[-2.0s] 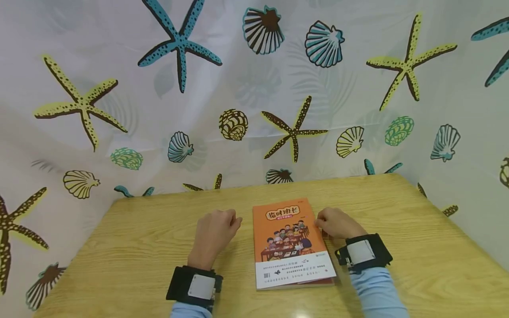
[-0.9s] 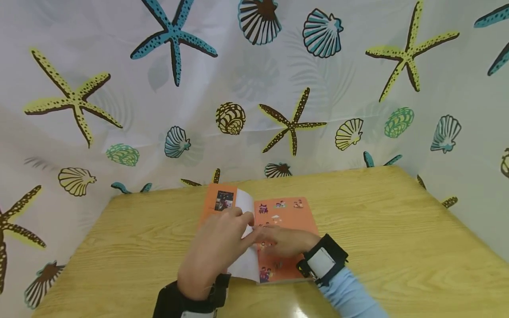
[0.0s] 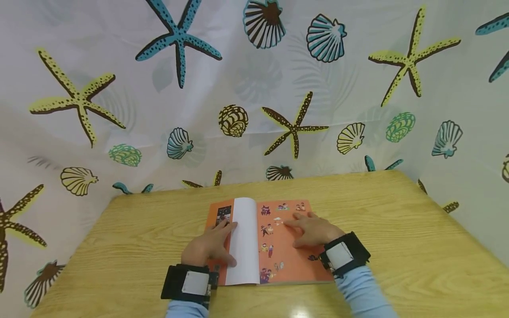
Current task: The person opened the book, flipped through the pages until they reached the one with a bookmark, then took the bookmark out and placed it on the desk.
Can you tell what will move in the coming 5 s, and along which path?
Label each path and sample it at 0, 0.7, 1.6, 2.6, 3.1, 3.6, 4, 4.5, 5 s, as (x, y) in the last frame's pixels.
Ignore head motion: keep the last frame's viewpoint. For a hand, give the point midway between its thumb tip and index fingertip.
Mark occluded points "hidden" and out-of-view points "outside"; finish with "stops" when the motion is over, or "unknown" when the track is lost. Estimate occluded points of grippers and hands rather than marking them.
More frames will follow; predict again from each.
right hand: (288, 231) (312, 225) (313, 214) (263, 239) (262, 244) stops

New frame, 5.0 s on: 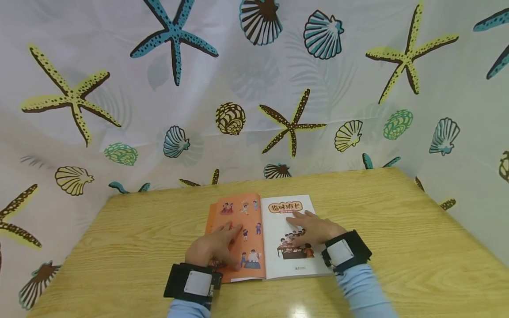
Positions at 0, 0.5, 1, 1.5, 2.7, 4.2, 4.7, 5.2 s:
right hand: (289, 227) (300, 225) (300, 225) (309, 222) (309, 211) (266, 233) (268, 239) (267, 239)

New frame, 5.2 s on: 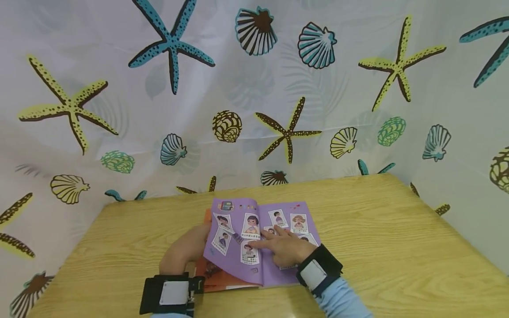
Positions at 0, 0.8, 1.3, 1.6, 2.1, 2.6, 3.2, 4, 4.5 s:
right hand: (264, 246) (265, 246) (266, 244) (276, 239) (304, 228) (304, 228) (308, 227) (311, 223) (310, 223)

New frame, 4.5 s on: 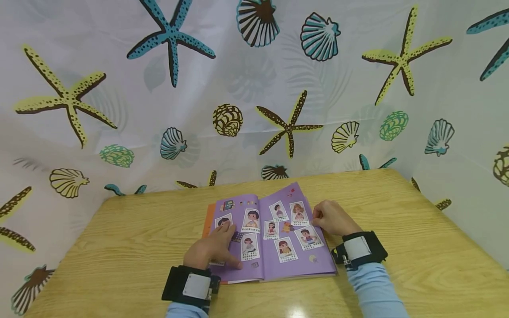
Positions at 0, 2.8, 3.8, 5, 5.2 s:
right hand: (311, 218) (264, 241) (264, 242) (302, 221) (302, 222)

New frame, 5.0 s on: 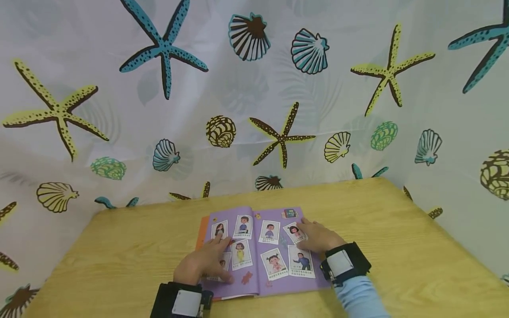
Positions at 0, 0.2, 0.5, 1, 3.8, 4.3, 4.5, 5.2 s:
right hand: (297, 231) (296, 232) (297, 231) (303, 235) (260, 252) (260, 251) (259, 252) (273, 244)

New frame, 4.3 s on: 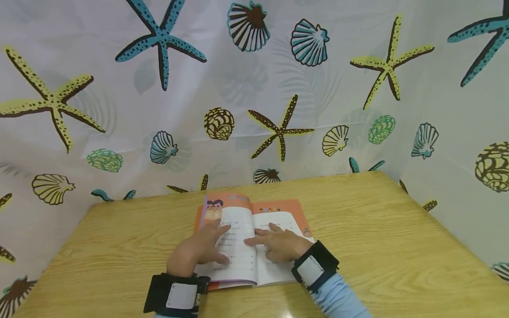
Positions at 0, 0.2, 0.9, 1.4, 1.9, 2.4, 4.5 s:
right hand: (258, 244) (258, 244) (271, 236) (295, 227) (299, 229) (300, 223) (256, 246)

